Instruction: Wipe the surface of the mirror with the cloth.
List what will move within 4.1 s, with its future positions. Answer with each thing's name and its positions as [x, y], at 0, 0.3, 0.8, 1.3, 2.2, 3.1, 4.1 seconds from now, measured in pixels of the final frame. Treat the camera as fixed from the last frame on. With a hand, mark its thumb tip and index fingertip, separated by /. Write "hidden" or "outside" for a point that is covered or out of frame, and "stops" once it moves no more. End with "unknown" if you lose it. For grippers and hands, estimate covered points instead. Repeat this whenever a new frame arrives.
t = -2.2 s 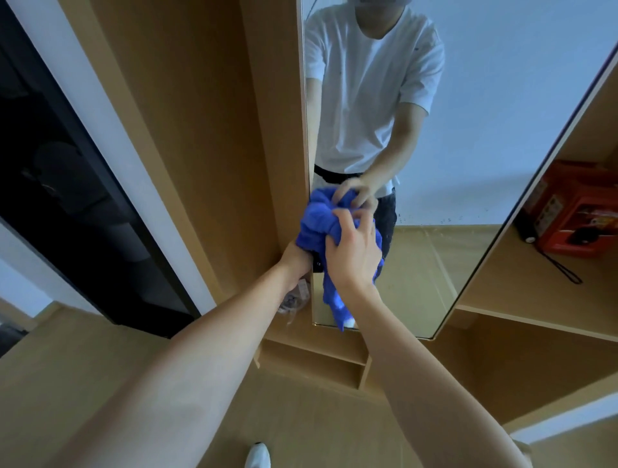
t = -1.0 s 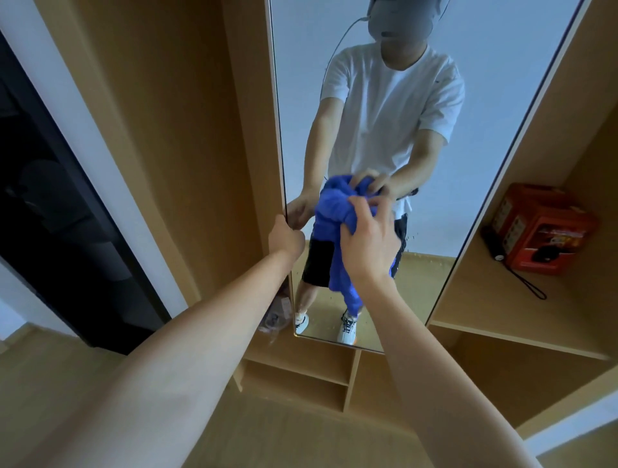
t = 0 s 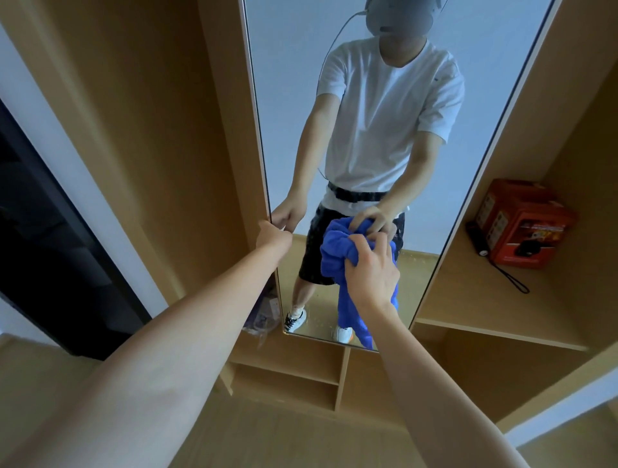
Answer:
blue cleaning cloth: [343, 262] [335, 196] [326, 260] [341, 272] [355, 243] [388, 282] [411, 291]
left hand: [280, 237]/[254, 219] [283, 235]/[254, 221] [281, 238]/[258, 219] [280, 240]/[255, 219] [302, 246]/[302, 246] [359, 231]/[365, 221] [359, 234]/[363, 232]
right hand: [356, 258]/[352, 242] [352, 190]/[350, 166] [322, 271]/[316, 254] [336, 283]/[330, 263] [370, 236]/[372, 216] [406, 265]/[413, 249] [431, 273]/[432, 259]

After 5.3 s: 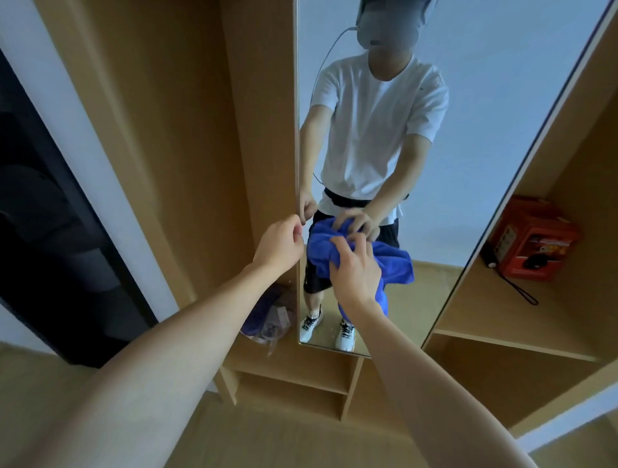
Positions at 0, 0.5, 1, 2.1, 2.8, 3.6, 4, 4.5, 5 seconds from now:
blue cleaning cloth: [343, 262] [319, 254] [305, 239] [305, 248] [312, 297] [315, 268] [325, 299] [334, 304] [344, 299]
left hand: [296, 231]/[299, 235] [292, 230]/[298, 218] [292, 227]/[303, 230] [296, 197]/[314, 230] [296, 201]/[302, 226] [296, 206]/[300, 235] [294, 211]/[303, 220] [296, 234]/[298, 245] [296, 249]/[295, 260]
right hand: [338, 262]/[336, 245] [318, 255]/[317, 237] [318, 232]/[319, 213] [316, 242]/[313, 221] [312, 291]/[311, 276] [329, 270]/[332, 251] [339, 297]/[343, 284] [346, 304]/[348, 290] [355, 301]/[360, 287]

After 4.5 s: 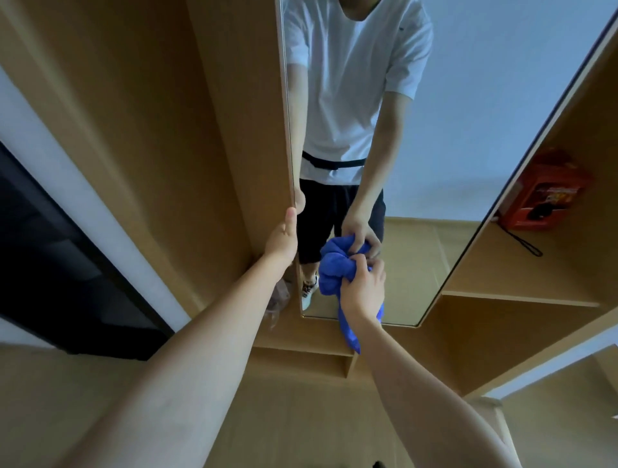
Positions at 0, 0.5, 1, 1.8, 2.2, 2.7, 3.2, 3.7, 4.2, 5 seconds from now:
blue cleaning cloth: [338, 278] [348, 272] [345, 267] [376, 280] [383, 280] [390, 284] [416, 289] [411, 278] [394, 271] [331, 260]
left hand: [291, 207]/[293, 218] [292, 223]/[291, 235] [292, 223]/[292, 236] [294, 222]/[295, 241] [293, 226]/[295, 244] [296, 230]/[296, 242] [297, 260]/[291, 254] [291, 261]/[297, 256] [293, 267]/[305, 261] [299, 274]/[300, 271]
right hand: [351, 277]/[352, 262] [360, 272]/[365, 257] [350, 271]/[358, 256] [394, 270]/[404, 259] [396, 273]/[407, 263] [407, 274]/[417, 265] [433, 280]/[444, 271] [427, 276]/[437, 265] [403, 274]/[410, 259] [326, 262]/[324, 250]

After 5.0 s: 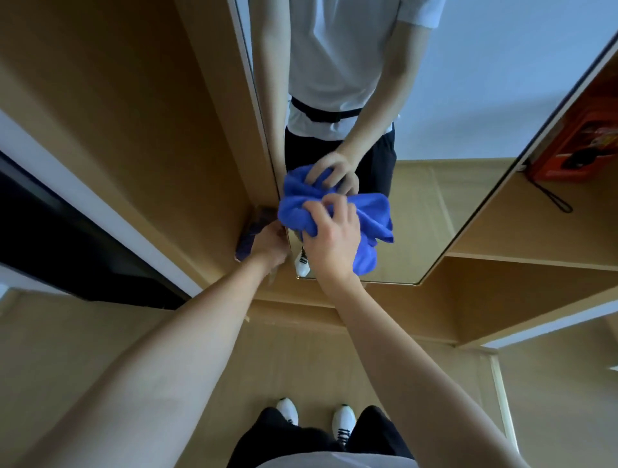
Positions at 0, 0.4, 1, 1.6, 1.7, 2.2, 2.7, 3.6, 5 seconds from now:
blue cleaning cloth: [319, 222] [310, 238] [314, 234] [300, 205] [299, 212] [301, 252] [303, 259] [312, 263] [342, 261]
left hand: [287, 235]/[290, 230] [285, 239]/[289, 230] [278, 237]/[290, 233] [280, 245]/[290, 239] [280, 247]/[289, 242] [280, 238]/[288, 236] stops
right hand: [313, 224]/[310, 210] [320, 237]/[316, 219] [314, 242]/[324, 219] [308, 212]/[322, 193] [307, 218]/[322, 202] [312, 252]/[324, 242] [316, 254]/[330, 246] [326, 253]/[338, 247] [357, 247]/[369, 248]

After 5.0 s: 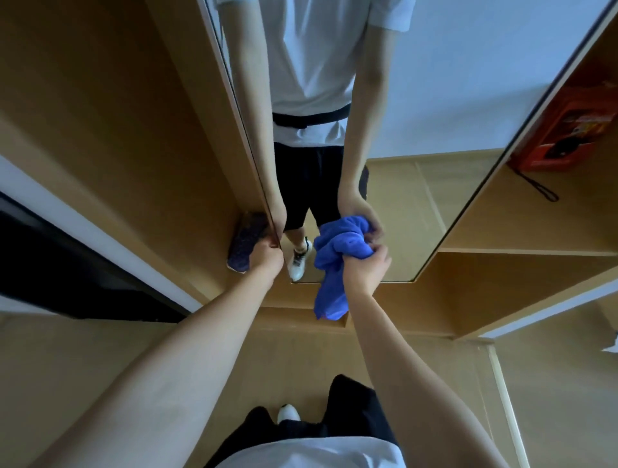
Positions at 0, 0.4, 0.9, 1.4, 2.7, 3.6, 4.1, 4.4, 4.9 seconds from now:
blue cleaning cloth: [336, 264] [345, 250] [333, 247] [350, 262] [398, 254] [405, 270] [403, 268] [395, 279] [385, 284]
left hand: [274, 247]/[279, 240] [279, 251]/[281, 245] [280, 255]/[279, 238] [283, 251]/[278, 238] [333, 280]/[334, 287] [348, 280]/[348, 287] [342, 287]/[343, 295] stops
right hand: [350, 249]/[362, 249] [362, 234]/[377, 236] [346, 233]/[362, 232] [365, 244]/[377, 247] [417, 238]/[433, 241] [422, 257]/[436, 258] [421, 255]/[438, 263] [414, 264]/[424, 270] [405, 269]/[411, 277]

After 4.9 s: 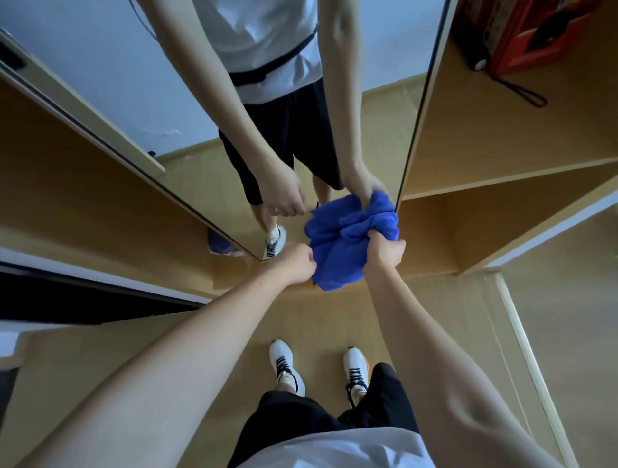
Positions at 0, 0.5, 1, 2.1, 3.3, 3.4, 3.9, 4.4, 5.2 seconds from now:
blue cleaning cloth: [352, 249] [348, 256] [354, 260] [349, 257] [324, 259] [318, 254] [316, 259] [308, 262] [303, 266]
left hand: [307, 264]/[306, 272] [304, 262]/[304, 270] [309, 261]/[311, 269] [301, 256]/[301, 265] [296, 266]/[294, 275] [296, 266]/[294, 276] [285, 260]/[286, 267] [272, 257]/[274, 261] [230, 244]/[229, 238]
right hand: [370, 228]/[381, 234] [369, 238]/[375, 240] [373, 240]/[378, 244] [362, 235]/[375, 240] [335, 240]/[344, 240] [332, 234]/[341, 233] [329, 239]/[337, 241] [324, 242]/[331, 243] [307, 247]/[310, 252]

